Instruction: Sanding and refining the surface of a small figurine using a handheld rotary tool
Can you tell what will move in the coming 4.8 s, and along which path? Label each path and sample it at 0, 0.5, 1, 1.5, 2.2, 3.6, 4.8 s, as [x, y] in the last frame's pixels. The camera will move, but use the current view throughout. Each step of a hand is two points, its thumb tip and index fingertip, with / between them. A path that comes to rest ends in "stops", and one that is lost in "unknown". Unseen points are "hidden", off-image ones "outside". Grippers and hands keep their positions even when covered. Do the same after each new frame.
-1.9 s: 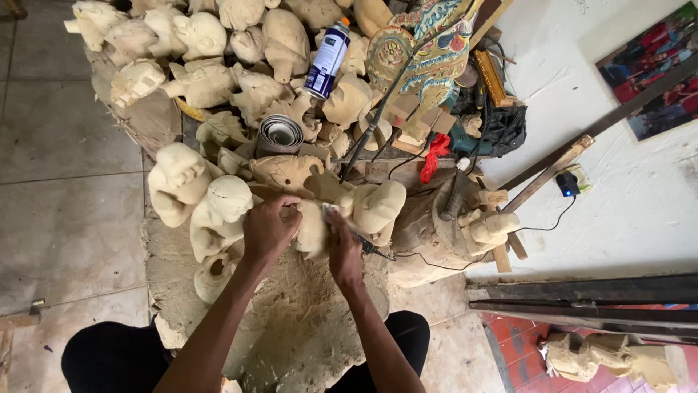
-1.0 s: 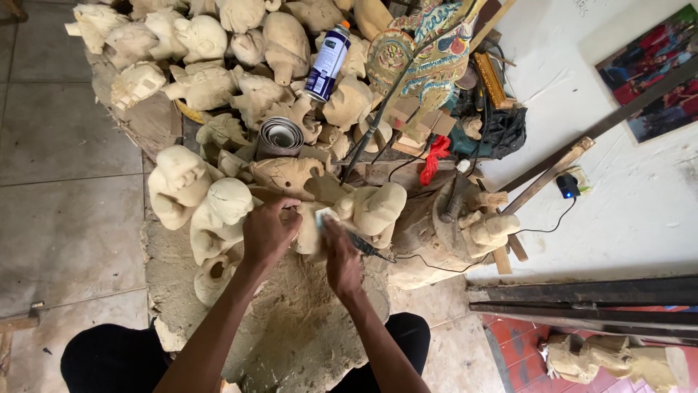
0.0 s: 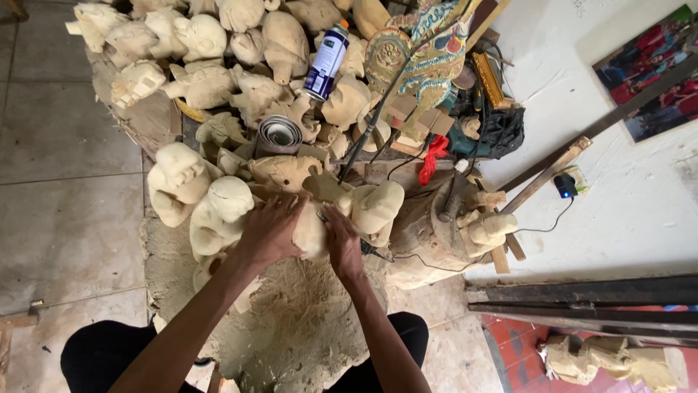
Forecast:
left hand: [302, 253]/[308, 196] [300, 258]/[304, 204] [297, 263]/[304, 206] stops
right hand: [328, 222]/[322, 210] [319, 232]/[312, 222] [330, 228]/[323, 221] [322, 240]/[317, 236] [325, 221]/[321, 213] [317, 232]/[311, 225] [317, 236]/[312, 230]

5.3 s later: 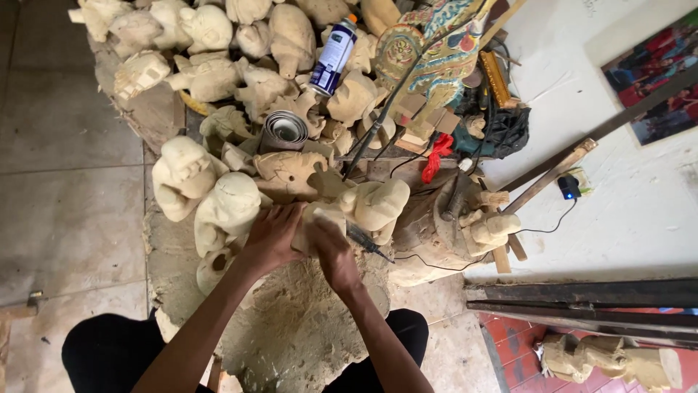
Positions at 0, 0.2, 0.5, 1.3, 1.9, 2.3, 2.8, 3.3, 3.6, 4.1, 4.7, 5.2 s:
small piece of sandpaper: [322, 217] hidden hidden hidden hidden [318, 219] [322, 220] [325, 221] [327, 222] [340, 212] [331, 210] [330, 209]
right hand: [310, 238]/[305, 230] [325, 226]/[321, 219] [327, 226]/[321, 218] [333, 222]/[326, 214] [337, 226]/[332, 220] [313, 238]/[305, 236] [332, 223]/[328, 218] [329, 231]/[323, 227] [318, 241]/[311, 237] [338, 224]/[334, 217] [334, 222]/[327, 214] [333, 224]/[327, 215]

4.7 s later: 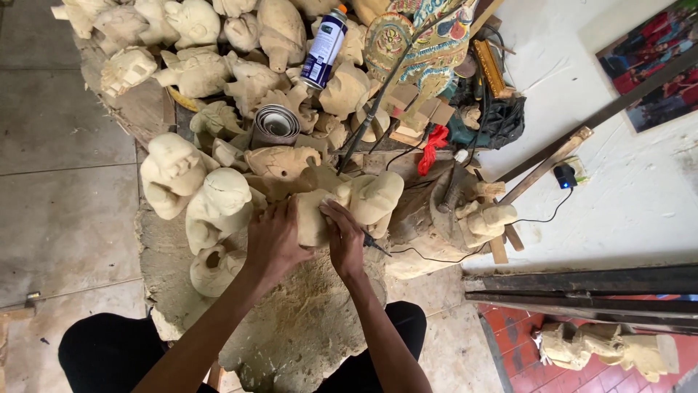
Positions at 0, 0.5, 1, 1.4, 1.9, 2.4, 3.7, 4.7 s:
small piece of sandpaper: [325, 204] [324, 203] [325, 206] [321, 208] [316, 212] [311, 215] hidden hidden
left hand: [311, 252]/[293, 197] [305, 256]/[293, 199] [301, 255]/[297, 204] [300, 253]/[294, 200] [299, 248]/[292, 201] [296, 253]/[292, 203] [305, 260]/[294, 204] [318, 262]/[296, 209]
right hand: [329, 217]/[321, 208] [328, 218]/[321, 210] [329, 220]/[322, 212] [311, 224]/[305, 218] [313, 230]/[308, 222] [310, 230]/[302, 221] [331, 223]/[327, 217] [305, 230]/[300, 223]

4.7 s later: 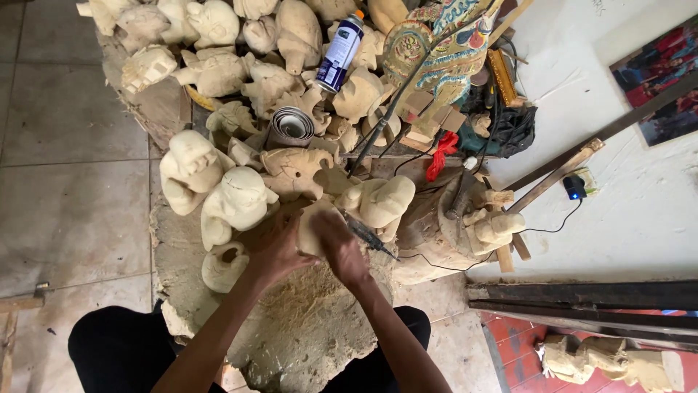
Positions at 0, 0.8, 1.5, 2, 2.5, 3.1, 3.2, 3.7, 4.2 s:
pale carved wooden figurine: [312, 227] [314, 228] [315, 229] [315, 229] [314, 229] [316, 227] [316, 228] [315, 230] [321, 214]
small piece of sandpaper: hidden hidden hidden hidden [322, 219] [340, 206] [340, 208] [341, 215] [326, 218]
left hand: [327, 264]/[307, 210] [323, 267]/[304, 214] [318, 267]/[316, 207] [319, 265]/[317, 205] [320, 265]/[316, 206] [327, 259]/[302, 200] [330, 258]/[305, 200] [330, 257]/[309, 200] [324, 246]/[313, 191]
right hand: [315, 231]/[311, 224] [326, 226]/[322, 217] [333, 235]/[328, 229] [327, 238]/[320, 233] [321, 240]/[315, 233] [339, 221]/[334, 214] [340, 223]/[333, 215] [346, 230]/[339, 219] [328, 228]/[315, 222]

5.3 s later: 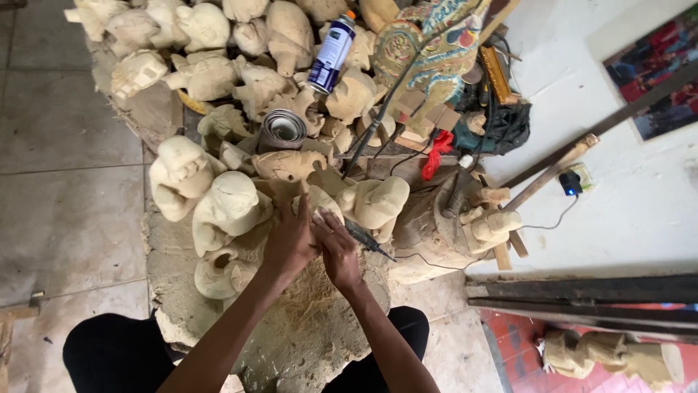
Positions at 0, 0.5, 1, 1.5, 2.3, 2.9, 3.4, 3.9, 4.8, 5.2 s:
small piece of sandpaper: [320, 216] [326, 208] [330, 203] [335, 199] [340, 198] [343, 197] hidden hidden hidden hidden
left hand: [318, 245]/[303, 193] [319, 250]/[310, 194] [322, 251]/[312, 198] [323, 254]/[305, 192] [310, 247]/[307, 192] [313, 241]/[313, 188] [311, 241]/[314, 193] [317, 245]/[319, 195] stops
right hand: [317, 233]/[310, 226] [325, 220]/[317, 213] [324, 222]/[318, 217] [337, 215]/[329, 206] [334, 220]/[327, 214] [340, 215]/[335, 205] [341, 214]/[333, 203] [338, 217]/[330, 210] [337, 217]/[331, 209] [341, 222]/[333, 217]

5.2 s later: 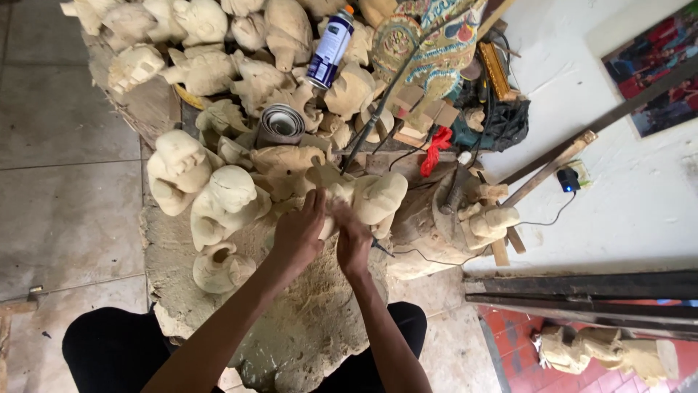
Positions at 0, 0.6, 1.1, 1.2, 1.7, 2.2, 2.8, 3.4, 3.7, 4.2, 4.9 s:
left hand: [315, 242]/[319, 192] [314, 240]/[317, 190] [308, 236]/[314, 183] [311, 235]/[314, 182] [312, 234]/[314, 180] [314, 231]/[314, 179] [315, 238]/[318, 187] stops
right hand: [340, 218]/[332, 212] [344, 210]/[339, 202] [339, 211]/[331, 202] [340, 209]/[335, 198] [342, 210]/[337, 200] [341, 214]/[335, 206] [346, 207]/[342, 197] [334, 212]/[327, 202] [333, 215]/[324, 204] [336, 213]/[330, 202] [338, 206]/[334, 198]

